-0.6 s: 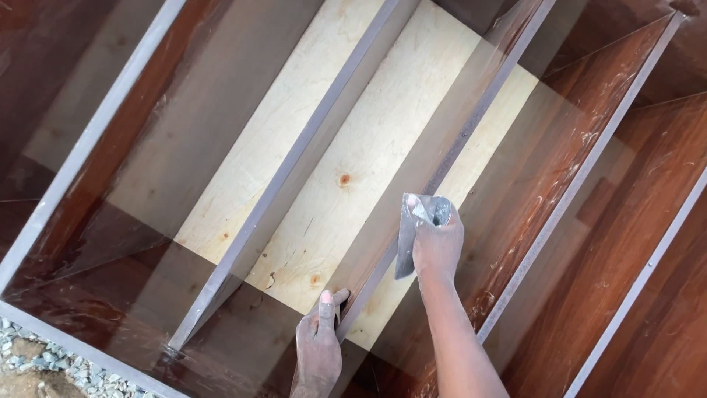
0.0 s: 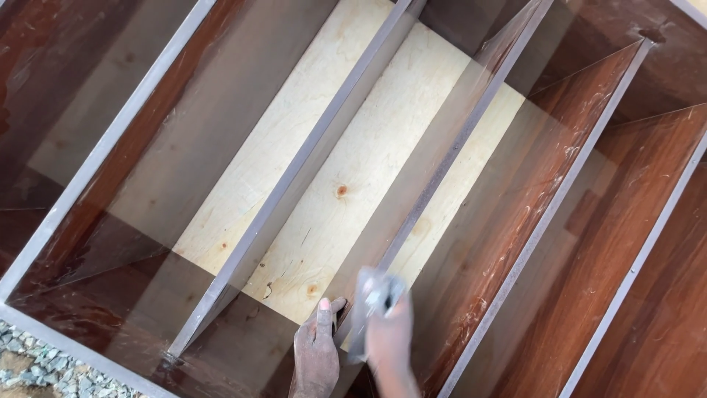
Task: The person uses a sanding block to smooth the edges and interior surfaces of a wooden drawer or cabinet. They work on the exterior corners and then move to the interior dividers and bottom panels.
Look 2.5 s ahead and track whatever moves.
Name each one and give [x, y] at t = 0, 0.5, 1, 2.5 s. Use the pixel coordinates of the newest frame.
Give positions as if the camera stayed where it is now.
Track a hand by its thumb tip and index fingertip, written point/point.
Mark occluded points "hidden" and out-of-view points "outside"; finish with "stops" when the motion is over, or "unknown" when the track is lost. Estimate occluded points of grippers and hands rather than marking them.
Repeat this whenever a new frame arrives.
folded gray sandpaper: [370, 306] [386, 274] [405, 260] [404, 259]
left hand: [322, 301]/[347, 301] [331, 278]/[357, 286] [379, 218]/[399, 223] [390, 218]/[398, 250]
right hand: [375, 290]/[384, 280] [395, 262]/[402, 248] [419, 229]/[402, 244] [410, 223]/[398, 234]

